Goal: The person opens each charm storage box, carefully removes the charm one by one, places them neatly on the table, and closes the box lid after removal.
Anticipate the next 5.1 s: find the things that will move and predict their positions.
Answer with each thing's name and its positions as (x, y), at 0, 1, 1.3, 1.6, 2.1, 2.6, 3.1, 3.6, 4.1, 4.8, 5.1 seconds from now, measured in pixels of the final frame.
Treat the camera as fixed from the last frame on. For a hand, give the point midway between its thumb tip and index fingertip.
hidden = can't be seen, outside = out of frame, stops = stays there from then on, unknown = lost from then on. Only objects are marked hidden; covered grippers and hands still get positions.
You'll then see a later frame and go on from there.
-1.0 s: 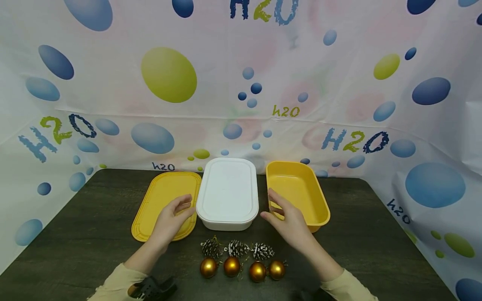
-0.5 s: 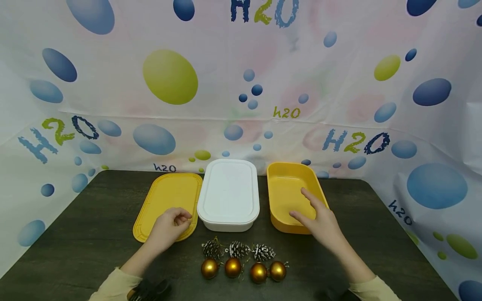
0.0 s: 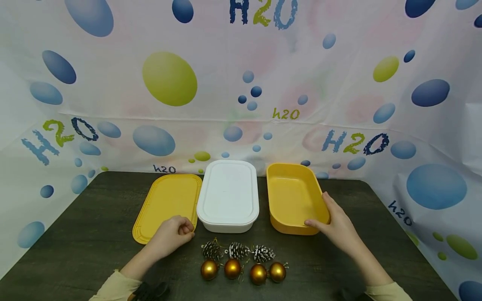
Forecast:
yellow plastic box lid: (169, 207) (169, 206) (167, 203) (167, 200) (169, 195) (183, 187) (187, 183) (187, 170) (209, 165) (243, 172) (255, 175)
left hand: (192, 235) (190, 235) (183, 229) (180, 225) (174, 218) (173, 211) (167, 204) (166, 200) (190, 204) (224, 206) (233, 205)

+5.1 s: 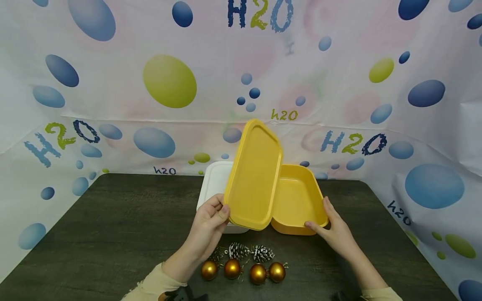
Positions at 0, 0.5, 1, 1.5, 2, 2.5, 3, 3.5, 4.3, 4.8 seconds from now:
yellow plastic box lid: (254, 175) (270, 180) (279, 182) (283, 183) (287, 181) (295, 183) (298, 188) (299, 189) (297, 194) (297, 195)
left hand: (232, 204) (246, 201) (253, 198) (254, 196) (257, 192) (268, 193) (274, 194) (277, 196) (282, 209) (279, 212)
right hand: (316, 209) (314, 209) (307, 216) (311, 212) (318, 206) (330, 199) (333, 200) (331, 201) (326, 213) (325, 213)

